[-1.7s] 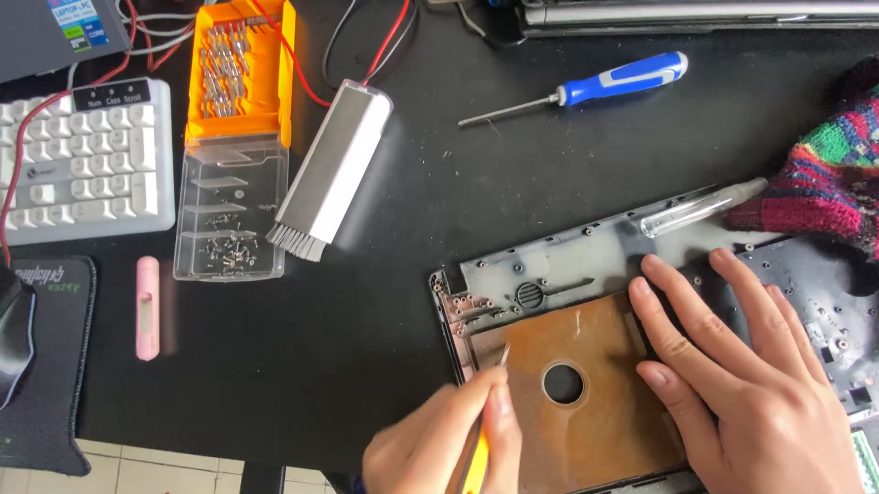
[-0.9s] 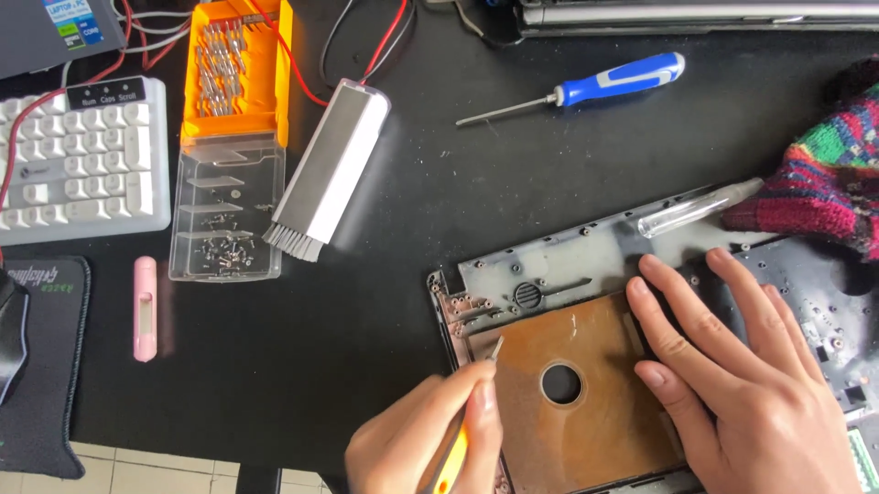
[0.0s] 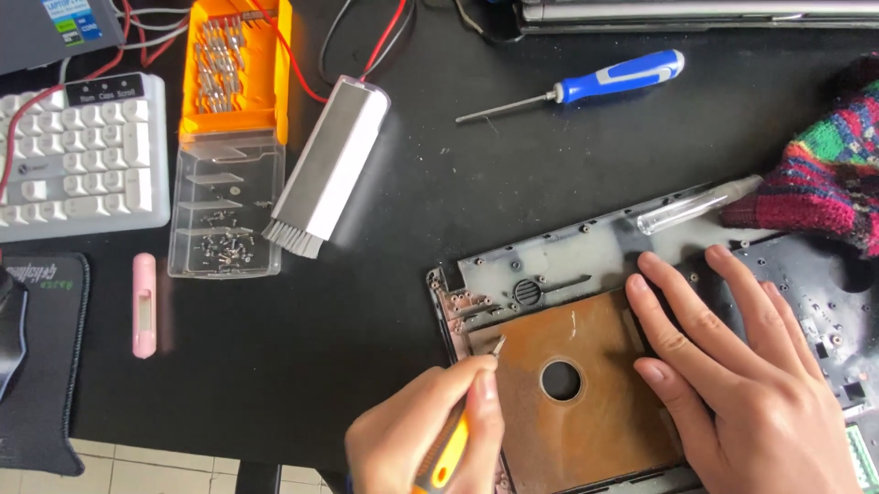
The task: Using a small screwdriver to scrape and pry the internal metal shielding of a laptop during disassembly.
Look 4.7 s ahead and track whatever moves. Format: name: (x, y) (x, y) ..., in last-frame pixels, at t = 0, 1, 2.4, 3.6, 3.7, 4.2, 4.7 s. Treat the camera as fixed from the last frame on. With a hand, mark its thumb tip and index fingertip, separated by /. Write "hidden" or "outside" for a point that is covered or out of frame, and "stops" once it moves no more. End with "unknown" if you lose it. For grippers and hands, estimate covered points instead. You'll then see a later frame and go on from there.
yellow and black precision screwdriver: (453, 434) (432, 398) (438, 368) (418, 431) (427, 418) (406, 428) (423, 412)
left hand: (481, 373)/(504, 379) (486, 366)/(499, 358) (498, 342)/(506, 345) (463, 381)/(479, 381) (472, 375)/(487, 376) (460, 383)/(475, 379) (471, 372)/(485, 366)

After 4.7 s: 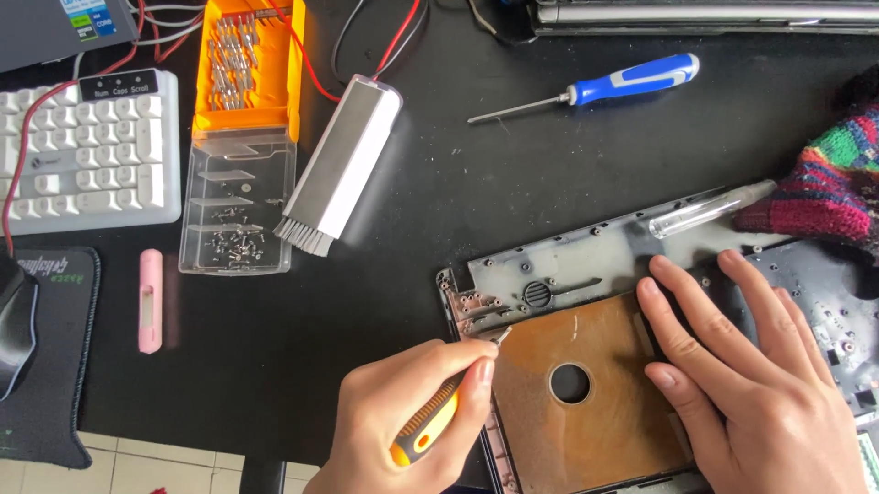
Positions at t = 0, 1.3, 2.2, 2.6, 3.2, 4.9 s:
yellow and black precision screwdriver: (435, 412) (393, 384) (414, 389) (364, 361) (360, 323) (371, 397)
small clear spray bottle: (711, 209) (711, 209) (711, 209) (711, 209) (695, 222) (624, 414)
laptop casing with copper-colored shielding: (681, 350) (679, 352) (682, 353) (698, 342) stops
left hand: (484, 372)/(498, 366) (454, 370)/(464, 366) (474, 368)/(485, 363) (399, 337)/(408, 317) (387, 313)/(370, 253) (432, 375)/(451, 330)
right hand: (661, 364)/(644, 284) (663, 365)/(644, 288) (664, 362)/(644, 287) (689, 369)/(709, 276) (706, 236)/(679, 216) (632, 438)/(586, 395)

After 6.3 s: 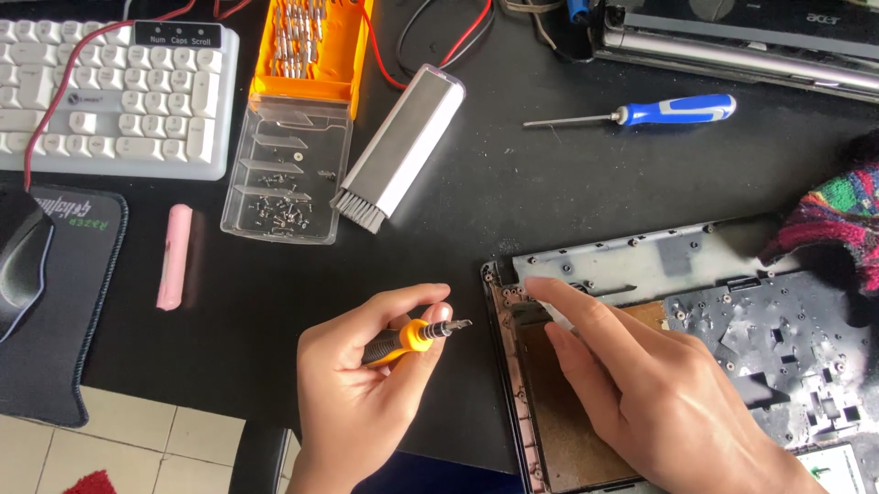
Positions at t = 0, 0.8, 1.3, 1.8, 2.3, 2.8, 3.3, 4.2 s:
small clear spray bottle: (560, 318) (646, 419) (654, 483) (640, 489) (626, 493) (666, 442) (654, 404) (728, 452)
right hand: (561, 341)/(534, 290) (625, 396)/(604, 371) (624, 461)/(611, 434) unknown

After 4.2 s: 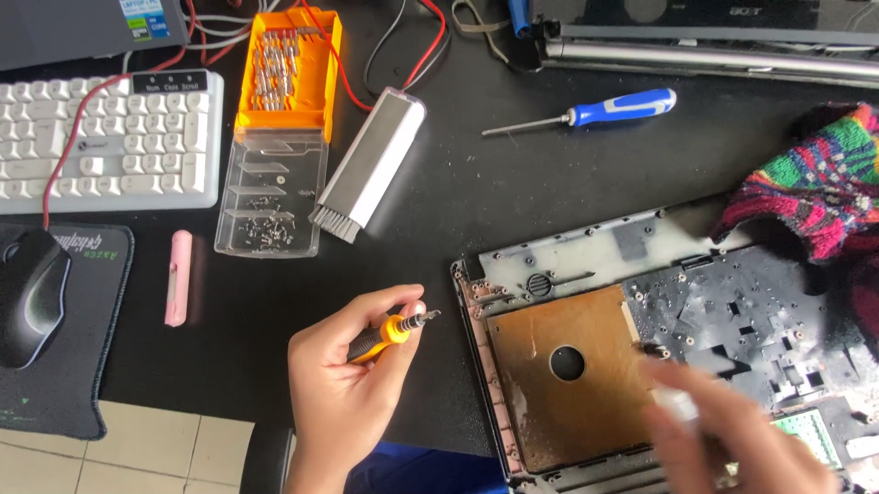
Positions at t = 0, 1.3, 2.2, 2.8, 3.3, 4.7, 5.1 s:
yellow and black precision screwdriver: (389, 332) (400, 347) (434, 393) (436, 407) (446, 396) (466, 396) (482, 398)
small clear spray bottle: (687, 423) (624, 160) stops
left hand: (418, 322)/(420, 296) (418, 345)/(422, 327) (472, 356)/(461, 394) (470, 351)/(461, 417) (472, 346)/(460, 416) (508, 375)/(490, 353) (482, 376)/(497, 353)
right hand: (659, 401)/(652, 361) (667, 196)/(711, 128) (658, 340)/(637, 304) (643, 344)/(631, 303) (640, 348)/(629, 305) (654, 339)/(635, 296) (660, 315)/(648, 282)

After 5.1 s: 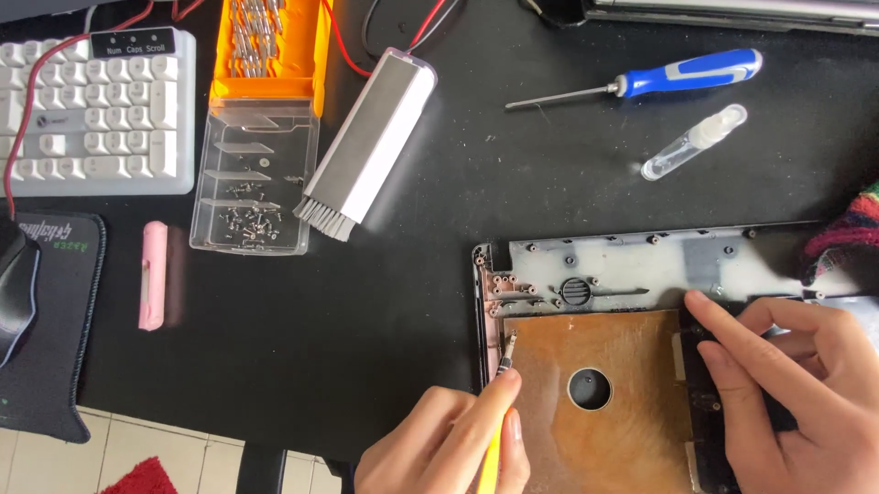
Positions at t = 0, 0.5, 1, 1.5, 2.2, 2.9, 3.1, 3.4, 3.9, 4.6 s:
yellow and black precision screwdriver: (494, 435) (507, 441) (503, 434) (509, 444) (507, 442) (504, 435) (498, 437) (494, 439) (492, 436) (439, 442)
left hand: (495, 405)/(515, 382) (511, 405)/(508, 375) (502, 396)/(509, 368) (503, 406)/(514, 376) (505, 400)/(512, 374) (511, 390)/(513, 362) (504, 395)/(510, 366) (500, 396)/(507, 368) (499, 395)/(505, 365) (477, 411)/(492, 378)
right hand: (717, 335)/(706, 295) (710, 336)/(697, 291) (710, 333)/(694, 289) (708, 334)/(694, 291) (709, 334)/(694, 289) (706, 334)/(693, 290) (706, 334)/(695, 293) (704, 330)/(693, 291) stops

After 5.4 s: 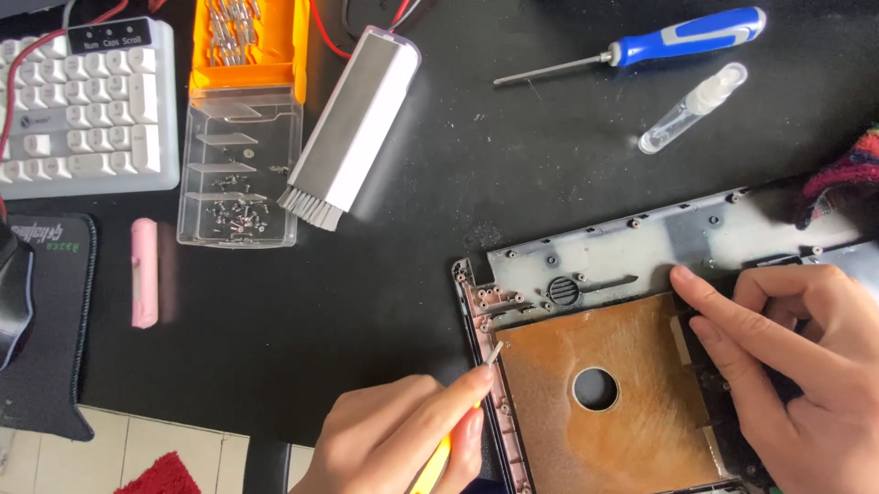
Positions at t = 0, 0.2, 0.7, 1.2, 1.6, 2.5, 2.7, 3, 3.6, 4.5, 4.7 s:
yellow and black precision screwdriver: (444, 443) (444, 446) (440, 441) (426, 438) (434, 437) (446, 430) (441, 439) (412, 430) (412, 394) (408, 387) (400, 394)
left hand: (468, 402)/(485, 375) (469, 404)/(486, 376) (465, 405)/(484, 377) (455, 397)/(471, 369) (466, 400)/(484, 375) (471, 390)/(485, 363) (466, 400)/(484, 371) (461, 413)/(482, 373) (458, 397)/(486, 362) (456, 384)/(485, 355) (454, 389)/(480, 357)

